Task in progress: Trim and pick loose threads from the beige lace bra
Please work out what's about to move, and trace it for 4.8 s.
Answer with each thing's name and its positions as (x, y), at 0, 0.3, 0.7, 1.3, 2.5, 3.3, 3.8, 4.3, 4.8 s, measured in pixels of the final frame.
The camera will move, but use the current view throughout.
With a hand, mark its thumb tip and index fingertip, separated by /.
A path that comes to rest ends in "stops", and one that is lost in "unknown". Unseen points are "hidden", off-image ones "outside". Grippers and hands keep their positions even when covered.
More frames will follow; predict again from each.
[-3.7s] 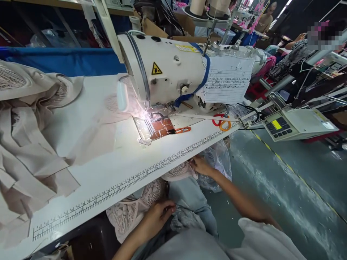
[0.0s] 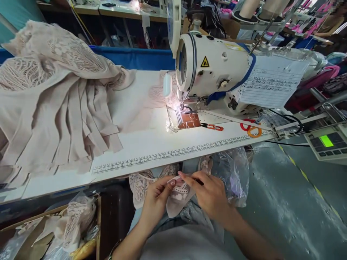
left hand: (177, 180)/(182, 179) (178, 181)/(184, 180) (177, 182)/(183, 182) (186, 187)/(183, 201) (186, 179)/(187, 187) (185, 180)/(188, 182) (193, 183)/(189, 194) (184, 178)/(178, 189) (188, 182)/(188, 190)
right hand: (196, 180)/(180, 172) (196, 180)/(179, 172) (194, 181)/(179, 172) (195, 178)/(185, 180) (191, 175)/(184, 171) (196, 178)/(184, 173) (194, 174)/(191, 184) (208, 163)/(209, 168) (195, 172)/(195, 184)

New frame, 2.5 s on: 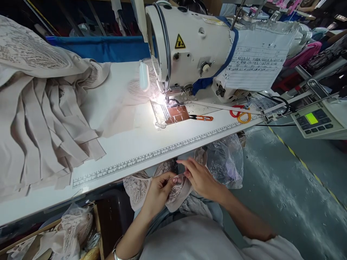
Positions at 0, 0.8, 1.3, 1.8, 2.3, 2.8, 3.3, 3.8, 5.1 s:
left hand: (179, 176)/(181, 183) (177, 176)/(181, 177) (187, 179)/(184, 189) (176, 175)/(172, 186) (181, 178)/(182, 185) (183, 179)/(179, 189) (187, 180)/(181, 190) (178, 178)/(181, 184) (183, 174)/(186, 175)
right hand: (184, 171)/(176, 167) (189, 173)/(177, 169) (186, 170)/(184, 179) (199, 156)/(202, 160) (186, 168)/(188, 179) (193, 168)/(193, 178) (206, 159)/(203, 167) (221, 153)/(217, 157) (195, 173)/(181, 169)

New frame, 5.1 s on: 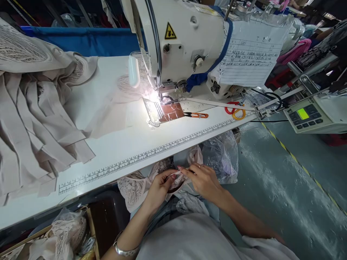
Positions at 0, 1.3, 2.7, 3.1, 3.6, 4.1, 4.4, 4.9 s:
left hand: (178, 173)/(181, 174) (181, 173)/(180, 182) (186, 173)/(185, 179) (185, 171)/(184, 177) (185, 171)/(184, 177) (189, 173)/(189, 179) (184, 172)/(182, 182) (184, 172)/(183, 181)
right hand: (191, 171)/(177, 168) (189, 164)/(190, 162) (188, 168)/(186, 168) (192, 170)/(181, 165) (192, 170)/(181, 165) (184, 171)/(177, 166) (215, 145)/(215, 158) (190, 166)/(192, 176)

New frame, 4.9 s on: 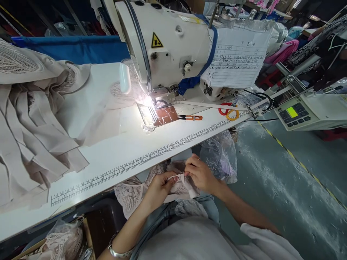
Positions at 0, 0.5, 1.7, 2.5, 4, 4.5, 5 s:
left hand: (180, 176)/(180, 185) (177, 176)/(182, 181) (182, 178)/(180, 179) (183, 177)/(182, 178) (185, 179)/(185, 186) (182, 177)/(182, 179) (182, 178)/(179, 180)

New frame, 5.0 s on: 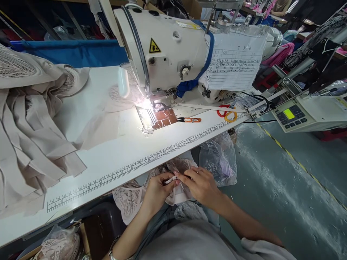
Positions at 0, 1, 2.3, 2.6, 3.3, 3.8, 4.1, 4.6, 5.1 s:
left hand: (182, 181)/(179, 183) (171, 179)/(174, 184) (184, 186)/(180, 191) (180, 186)/(174, 192) (180, 181)/(179, 185) (181, 182)/(178, 189) (181, 178)/(180, 179) stops
right hand: (186, 177)/(176, 172) (185, 177)/(185, 183) (184, 171)/(188, 174) (242, 147)/(237, 154) (180, 176)/(184, 181) (196, 161)/(197, 169) (193, 168)/(185, 162) (188, 174)/(176, 170) (188, 174)/(176, 170)

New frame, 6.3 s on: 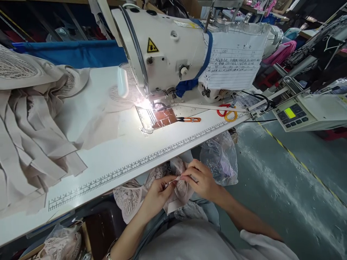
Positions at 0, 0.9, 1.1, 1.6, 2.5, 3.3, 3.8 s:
beige lace bra: (160, 186) (159, 188) (157, 188) (158, 188) (162, 188) (160, 190) (163, 193)
left hand: (178, 179)/(184, 182) (178, 179)/(180, 188) (179, 179)/(184, 184) (182, 180)/(186, 189) (180, 176)/(180, 183) (179, 175)/(182, 178) (187, 177)/(185, 188)
right hand: (181, 176)/(181, 177) (202, 156)/(200, 161) (185, 175)/(181, 173) (186, 173)/(187, 182) (193, 166)/(191, 165) (188, 173)/(176, 167) (183, 167)/(178, 178)

